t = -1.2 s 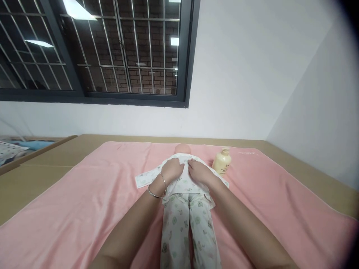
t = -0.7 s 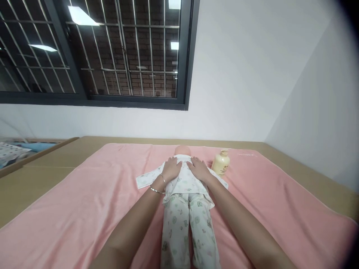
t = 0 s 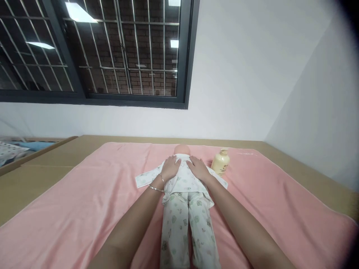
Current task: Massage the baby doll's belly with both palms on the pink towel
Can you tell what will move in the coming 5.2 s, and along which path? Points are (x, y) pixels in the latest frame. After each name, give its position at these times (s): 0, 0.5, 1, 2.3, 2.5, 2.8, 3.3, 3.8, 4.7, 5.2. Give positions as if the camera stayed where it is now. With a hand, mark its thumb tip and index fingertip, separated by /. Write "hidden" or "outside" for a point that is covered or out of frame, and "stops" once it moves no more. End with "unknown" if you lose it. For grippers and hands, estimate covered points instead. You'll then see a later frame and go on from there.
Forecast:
left hand: (180, 159)/(178, 158) (183, 165)/(189, 164) (182, 158)/(178, 163) (182, 160)/(184, 158) (182, 160)/(183, 156) (182, 160)/(182, 157) (178, 159)/(179, 163) (181, 160)/(181, 163) (181, 160)/(179, 158) (186, 169)/(189, 166)
right hand: (188, 160)/(188, 158) (185, 167)/(181, 163) (187, 160)/(188, 161) (186, 160)/(185, 160) (188, 160)/(188, 158) stops

